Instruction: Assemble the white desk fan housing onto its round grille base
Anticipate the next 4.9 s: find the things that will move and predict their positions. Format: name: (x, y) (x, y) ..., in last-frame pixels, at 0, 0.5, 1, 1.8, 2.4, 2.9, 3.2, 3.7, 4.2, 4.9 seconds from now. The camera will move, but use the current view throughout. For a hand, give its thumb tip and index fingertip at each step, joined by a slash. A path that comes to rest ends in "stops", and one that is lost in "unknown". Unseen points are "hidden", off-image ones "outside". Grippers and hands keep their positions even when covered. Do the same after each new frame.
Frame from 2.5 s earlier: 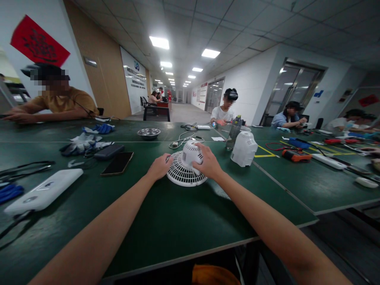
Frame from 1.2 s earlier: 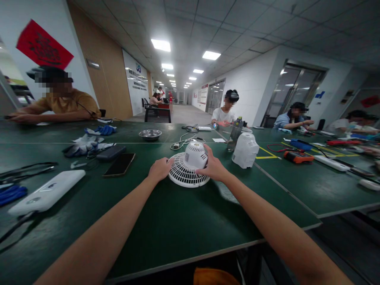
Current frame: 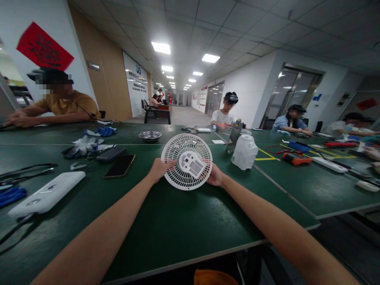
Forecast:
white fan motor housing: (198, 162) (204, 158) (223, 155) (224, 159) (224, 159) (224, 159) (224, 159) hidden hidden hidden
stack of white fan housings: (245, 152) (245, 152) (245, 152) (245, 151) (244, 149) (235, 140) (229, 144) (246, 149) (246, 148) (244, 155)
right hand: (201, 159)/(195, 163) (203, 158)/(205, 153) (221, 161)/(227, 150) (242, 151)/(255, 145) (237, 159)/(251, 155) (227, 149)/(241, 146) (224, 152)/(236, 148) (242, 153)/(254, 150) (246, 147)/(259, 143) (235, 146)/(249, 137)

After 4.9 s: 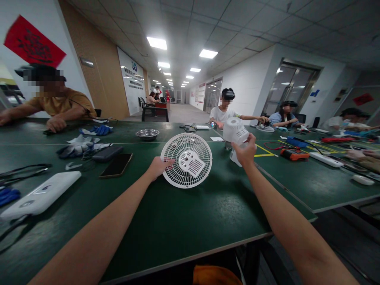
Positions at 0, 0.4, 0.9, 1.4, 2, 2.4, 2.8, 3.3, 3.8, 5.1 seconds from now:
round white fan grille base: (186, 161) (187, 161) (186, 161) (186, 160) (186, 160) (186, 160) (187, 160) (184, 160) (184, 158) (183, 174)
white fan motor housing: (235, 132) (217, 152) (216, 158) (216, 158) (216, 158) (215, 156) (214, 157) (214, 155) (214, 155) hidden
stack of white fan housings: (240, 154) (240, 154) (242, 149) stops
left hand: (176, 161)/(174, 160) (175, 160)/(174, 160) (175, 160)/(174, 160) (175, 161)/(174, 160) (175, 161)/(174, 160) (175, 161)/(174, 160) (175, 161)/(173, 162) (174, 161)/(170, 165) (160, 148)/(169, 158) (174, 157)/(169, 165)
right hand: (233, 142)/(247, 133) (215, 160)/(225, 153) (236, 143)/(244, 135) (238, 153)/(251, 148) (236, 147)/(247, 137) (210, 160)/(213, 149) (209, 153)/(209, 151) (199, 157)/(192, 164) (200, 161)/(204, 151) unknown

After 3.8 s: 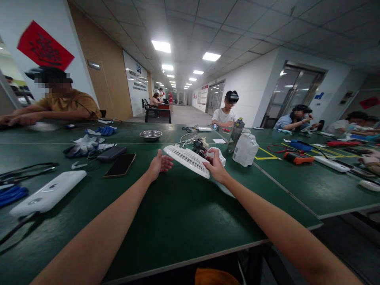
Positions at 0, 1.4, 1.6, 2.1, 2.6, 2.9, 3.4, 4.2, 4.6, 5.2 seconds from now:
round white fan grille base: (187, 160) (186, 176) (185, 176) (185, 178) (186, 178) (185, 178) (185, 184) (185, 184) (188, 180) (190, 181)
white fan motor housing: (217, 157) hidden (202, 149) (193, 159) (195, 158) (193, 159) stops
left hand: (163, 149)/(172, 160) (177, 159)/(172, 166) (177, 159)/(172, 166) (175, 158)/(172, 166) (175, 159)/(172, 167) (175, 158)/(173, 157) (190, 171)/(186, 160) (189, 172)/(186, 161) (187, 168)/(186, 153) (192, 175)/(189, 147)

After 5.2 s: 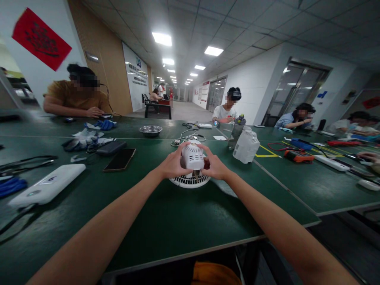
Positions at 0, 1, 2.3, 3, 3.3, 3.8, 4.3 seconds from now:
round white fan grille base: (190, 177) (190, 177) (189, 155) (189, 159) (188, 159) stops
white fan motor housing: (193, 156) (195, 156) (199, 155) (217, 152) (223, 150) (225, 154) (225, 154)
left hand: (192, 171)/(190, 142) (189, 168)/(187, 142) (174, 147)/(172, 147) (178, 151)/(176, 153) (177, 152)/(175, 154) stops
right hand: (202, 171)/(198, 146) (205, 169)/(200, 144) (207, 153)/(199, 159) unknown

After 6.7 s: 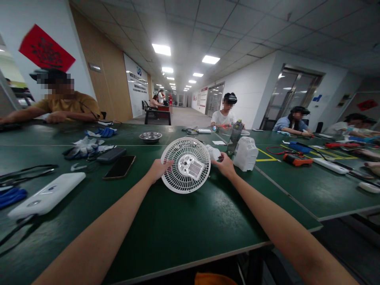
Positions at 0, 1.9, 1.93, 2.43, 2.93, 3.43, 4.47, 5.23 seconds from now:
round white fan grille base: (186, 165) (184, 176) (184, 176) (186, 177) (185, 177) (185, 178) (185, 186) (185, 186)
white fan motor housing: (214, 154) (211, 156) (211, 156) (208, 157) (209, 155) (199, 151) (194, 163) (194, 165)
left hand: (175, 161)/(174, 163) (172, 158)/(171, 165) (173, 159)/(171, 165) (173, 160)/(171, 167) (173, 160)/(169, 168) (173, 160)/(169, 169) (188, 172)/(186, 163) unknown
right hand: (213, 160)/(219, 153) (196, 175)/(201, 155) (197, 175)/(201, 155) (210, 166)/(214, 150) (218, 152)/(210, 157) (204, 159)/(210, 145) (201, 173)/(200, 150) (198, 173)/(199, 148)

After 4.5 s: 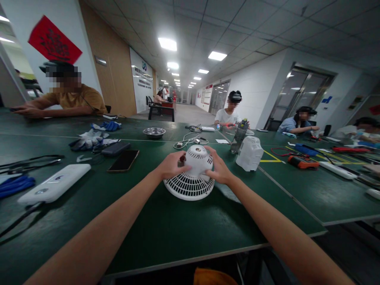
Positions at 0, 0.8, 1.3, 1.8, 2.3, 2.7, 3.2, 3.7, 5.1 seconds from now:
round white fan grille base: (189, 182) (189, 182) (189, 185) (192, 181) (192, 183) (192, 183) (192, 183) (192, 183) (194, 158)
right hand: (205, 170)/(205, 147) (202, 171)/(204, 146) (200, 172)/(201, 149) (205, 170)/(203, 149) (206, 176)/(201, 151) (203, 176)/(201, 152) (196, 175)/(201, 151) (196, 168)/(199, 150) (209, 155)/(202, 158)

